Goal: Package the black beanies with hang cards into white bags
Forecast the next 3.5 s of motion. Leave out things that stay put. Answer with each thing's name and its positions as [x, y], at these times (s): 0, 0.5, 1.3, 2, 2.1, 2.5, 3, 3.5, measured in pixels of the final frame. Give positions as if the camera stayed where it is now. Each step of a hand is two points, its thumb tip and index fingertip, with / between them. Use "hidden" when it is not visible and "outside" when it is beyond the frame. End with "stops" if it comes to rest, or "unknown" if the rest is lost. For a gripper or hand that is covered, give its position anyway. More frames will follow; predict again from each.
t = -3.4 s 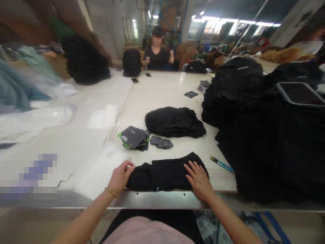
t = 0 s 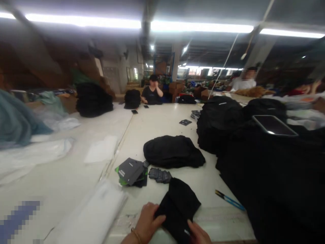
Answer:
black beanie: [179, 207] [179, 216] [180, 220] [165, 236] [161, 229] [172, 225] [170, 201] [186, 202]
black and green hang card: [131, 169] [131, 169] [131, 169] [131, 169] [131, 169] [131, 167] [167, 220] [181, 216]
left hand: [165, 218]/[162, 215] [161, 230]/[170, 211] [165, 208]/[160, 202] [167, 228]/[161, 213] [161, 218]/[152, 202] [133, 167]/[126, 160] [159, 205]/[156, 203] [152, 177]/[155, 168]
right hand: [186, 219]/[182, 219] [187, 228]/[187, 229] [185, 218]/[184, 218] [176, 221]/[166, 223] [168, 223]/[163, 220] [175, 219]/[173, 213] [178, 209]/[173, 207] [188, 213]/[185, 211]

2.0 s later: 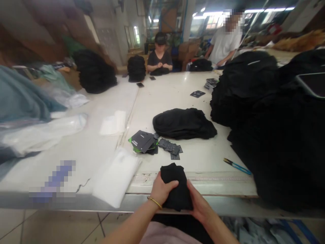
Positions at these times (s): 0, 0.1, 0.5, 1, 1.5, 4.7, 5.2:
black beanie: [176, 188] [173, 183] [182, 181] [181, 165] [195, 165] hidden hidden
black and green hang card: [142, 140] [142, 140] [142, 138] [177, 177] [190, 175] hidden hidden
left hand: [178, 183]/[172, 173] [173, 176]/[164, 165] [144, 138]/[137, 132] [170, 167]/[167, 166] [162, 146]/[166, 139] unknown
right hand: [186, 179]/[176, 180] [179, 180]/[174, 177] [185, 177]/[182, 173] [188, 170]/[183, 169] [197, 174]/[193, 172] unknown

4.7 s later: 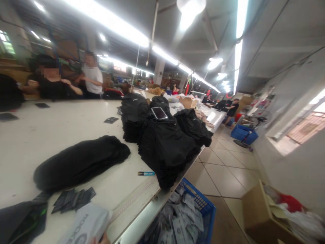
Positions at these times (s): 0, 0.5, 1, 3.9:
white plastic bag: hidden outside [79, 241] outside

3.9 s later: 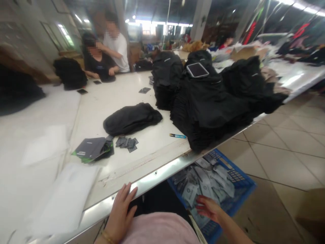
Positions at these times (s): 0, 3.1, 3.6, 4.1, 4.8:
black beanie: [132, 117] [145, 164] [152, 160] [148, 166] [147, 164]
right hand: [196, 193]/[195, 195] [153, 155]/[150, 146] unknown

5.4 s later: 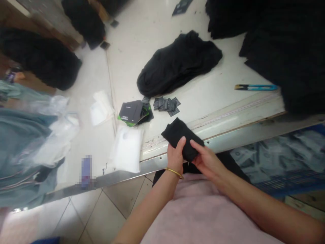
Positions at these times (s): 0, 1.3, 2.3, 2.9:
black beanie: [182, 138] [191, 146] [197, 133] [195, 132]
black and green hang card: [131, 111] [126, 109] [190, 143] [188, 144]
small dark packet: hidden hidden [156, 108] [170, 121]
left hand: [182, 138]/[174, 133] [131, 110]/[115, 103] [160, 116]/[159, 110] [170, 123]/[169, 113]

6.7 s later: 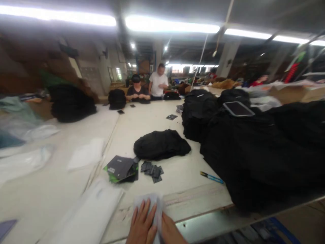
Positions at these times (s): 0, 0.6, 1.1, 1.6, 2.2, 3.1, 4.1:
black beanie: [161, 144] [161, 144] [161, 144] [161, 144] [161, 144] [163, 142] [164, 196]
white plastic bag: [149, 216] [148, 240] [157, 226] outside hidden hidden hidden
left hand: [151, 224]/[156, 206] [158, 192]/[159, 191] [159, 182]/[160, 187] [157, 203]/[159, 200] [148, 155]/[151, 148] [145, 144]/[146, 146] [135, 192]/[136, 194]
right hand: [152, 218]/[147, 216] [163, 193]/[164, 199] [169, 231]/[169, 232] outside [193, 174]/[190, 175] [181, 146]/[179, 144] [190, 170]/[188, 169]

